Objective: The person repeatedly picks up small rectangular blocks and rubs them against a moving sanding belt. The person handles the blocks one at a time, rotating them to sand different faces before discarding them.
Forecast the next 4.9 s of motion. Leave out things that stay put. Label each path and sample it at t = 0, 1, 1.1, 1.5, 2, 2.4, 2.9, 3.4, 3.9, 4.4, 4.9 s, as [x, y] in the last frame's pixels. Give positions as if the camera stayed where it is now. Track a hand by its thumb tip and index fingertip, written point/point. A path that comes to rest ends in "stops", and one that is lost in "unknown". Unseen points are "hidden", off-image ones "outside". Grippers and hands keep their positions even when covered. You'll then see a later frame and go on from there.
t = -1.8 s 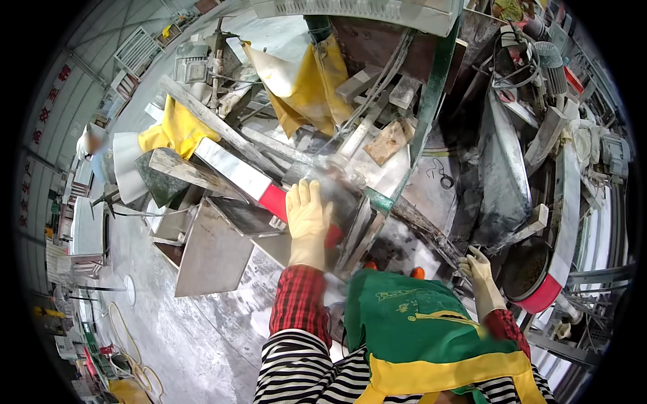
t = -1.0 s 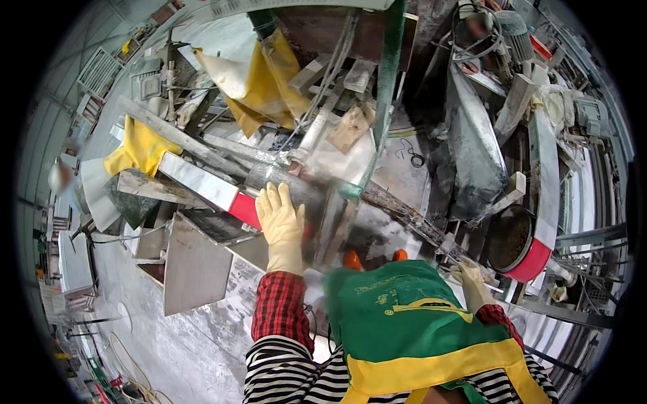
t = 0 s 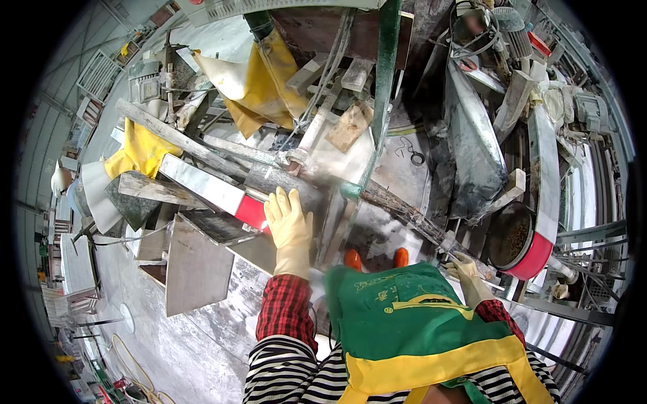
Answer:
small white marble tile: [225, 197] [225, 197] [225, 189] [256, 211] [396, 193] [451, 212] [469, 204] [474, 214] [480, 212] [488, 225] [489, 208]
left hand: [309, 213]/[292, 191] [267, 180]/[232, 176] [250, 186]/[213, 191] [275, 215]/[243, 208] [386, 198]/[380, 180] [437, 208]/[437, 191] [453, 205]/[451, 180] [451, 175]/[442, 159] [452, 205]/[455, 208] [467, 209]/[468, 212] [460, 193]/[460, 192]
right hand: [452, 259]/[454, 252] [457, 257]/[458, 249] [457, 255]/[459, 247] [452, 255]/[453, 247] [421, 206]/[413, 188] [459, 199]/[463, 183] [466, 217]/[459, 200] [476, 232]/[468, 209] [476, 227]/[482, 208] [500, 201]/[491, 193] [481, 230]/[487, 213]

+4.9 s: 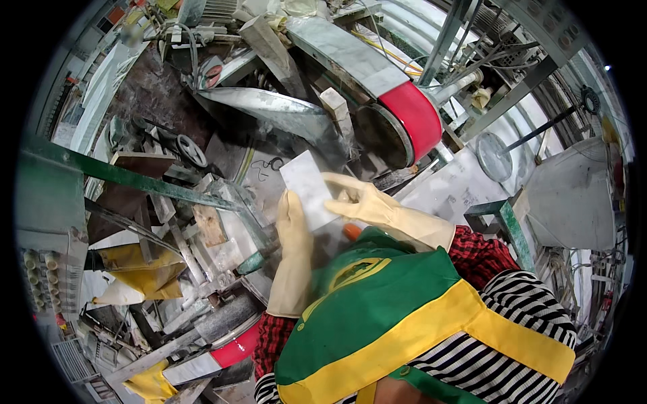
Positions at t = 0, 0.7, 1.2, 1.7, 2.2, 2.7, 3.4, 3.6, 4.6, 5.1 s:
small white marble tile: [310, 190] [345, 147] [391, 84] [387, 84] [393, 84] [384, 68] stops
small grey-white marble tile: hidden hidden hidden hidden hidden [321, 149] [359, 148] [357, 137] [413, 100] [403, 98]
left hand: [291, 195]/[295, 187] [216, 257]/[198, 246] [218, 317]/[201, 322] [224, 303]/[204, 307] [230, 290]/[206, 290] [317, 198]/[297, 158] [331, 157]/[340, 160] [331, 147]/[340, 149] [332, 181]/[325, 170] [306, 189]/[303, 186]
right hand: [329, 208]/[327, 178] [354, 168]/[349, 150] [391, 102]/[402, 94] [383, 104]/[391, 103] [395, 107]/[405, 96] [318, 170]/[327, 140] [357, 122]/[355, 113] [358, 159]/[351, 142] [401, 120]/[411, 111] [396, 116]/[412, 110]

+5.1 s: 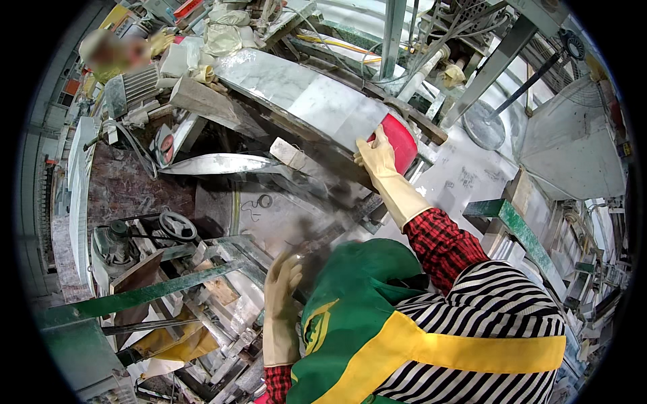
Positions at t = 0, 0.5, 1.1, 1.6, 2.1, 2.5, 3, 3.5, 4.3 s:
small grey-white marble tile: [359, 124] [355, 124] [338, 121] stops
small grey-white marble tile: hidden hidden hidden hidden [288, 255] [318, 246] [323, 227] [362, 148] [365, 127]
left hand: [285, 262]/[283, 253] [230, 369]/[221, 375] [252, 355]/[242, 362] [255, 365]/[241, 371] [279, 270]/[271, 249] [309, 250]/[313, 229] [310, 220]/[299, 196] [341, 241]/[327, 220] [260, 291]/[256, 283]
right hand: [360, 140]/[377, 124] [361, 144]/[371, 126] [319, 223]/[318, 207] [295, 266]/[287, 253] [299, 257]/[286, 226] [313, 193]/[314, 197] [349, 236]/[330, 219] [365, 167]/[369, 147] [381, 138]/[393, 125]

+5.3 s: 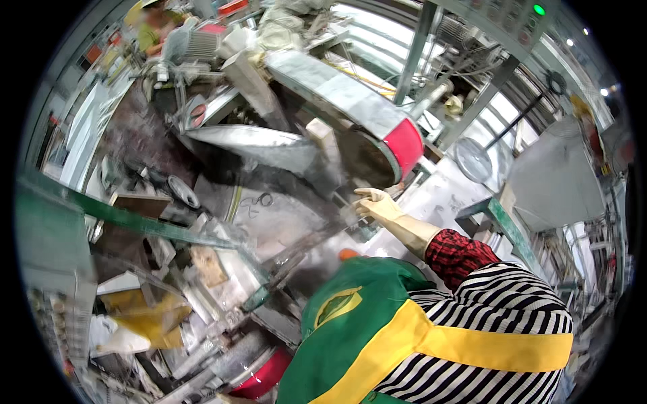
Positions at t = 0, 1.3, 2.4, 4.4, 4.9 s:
small grey-white marble tile: hidden [315, 238] [381, 156] [385, 125] hidden
left hand: [227, 360]/[213, 372] [306, 243]/[301, 229] [365, 217]/[357, 203] [217, 390]/[215, 402] [235, 381]/[233, 399]
right hand: [359, 202]/[355, 192] [304, 195]/[298, 178] [391, 168]/[385, 156] [388, 207]/[385, 199] [352, 205]/[344, 197]

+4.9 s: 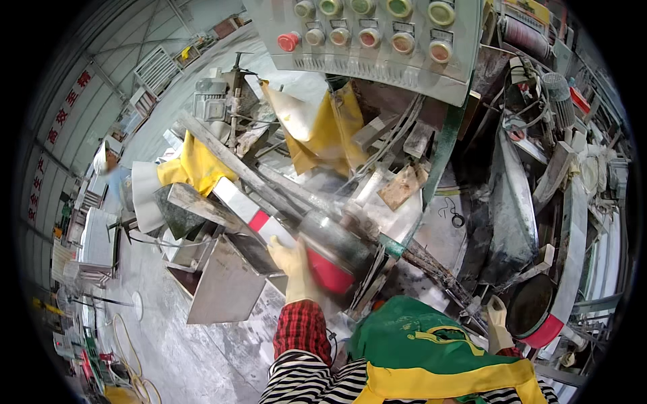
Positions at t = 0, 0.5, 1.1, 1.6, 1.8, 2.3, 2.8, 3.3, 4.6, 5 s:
small white marble tile: [277, 235] [391, 251] [466, 282] [473, 274] [479, 275] [488, 287] [493, 282] [496, 277] outside outside
left hand: [299, 239]/[273, 239] [404, 280]/[383, 248] [460, 282]/[463, 274] [470, 279]/[471, 268] [476, 288]/[477, 269] [481, 297]/[488, 280] [485, 291]/[493, 278] [485, 293]/[492, 267] [448, 258]/[447, 249] [426, 244]/[424, 233]
right hand: [487, 304]/[491, 294] [436, 272]/[432, 258] [484, 269]/[479, 266] [483, 287]/[485, 267] [482, 298]/[486, 273] [501, 284]/[502, 272] [505, 284]/[504, 274] [501, 301]/[499, 284] outside outside

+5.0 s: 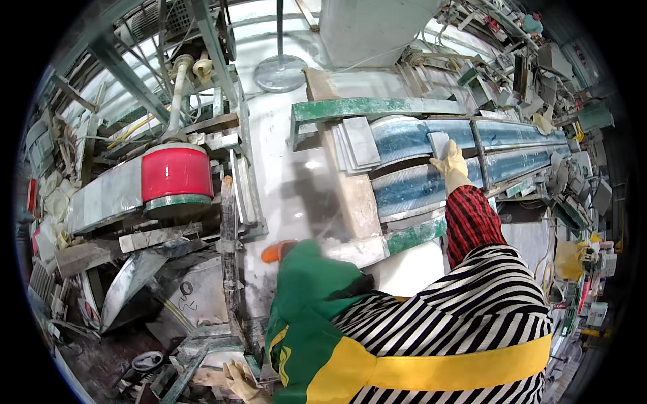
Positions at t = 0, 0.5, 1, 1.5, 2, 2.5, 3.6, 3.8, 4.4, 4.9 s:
small white marble tile: hidden hidden outside [201, 383] [158, 305] [145, 284] [145, 178] [146, 175] [142, 184] hidden
left hand: [228, 366]/[222, 364] outside outside [224, 377]/[208, 394] [167, 313]/[166, 301] [149, 295]/[149, 284] [168, 300]/[168, 295] [177, 321]/[180, 315] [240, 385]/[241, 381] outside
right hand: [433, 161]/[450, 145] [305, 177]/[289, 156] [226, 252]/[208, 243] [200, 346]/[185, 335] [160, 300]/[149, 281] [148, 273]/[150, 265] [151, 189]/[153, 178] [155, 194]/[158, 181] [148, 198]/[144, 190] [180, 318]/[173, 315]

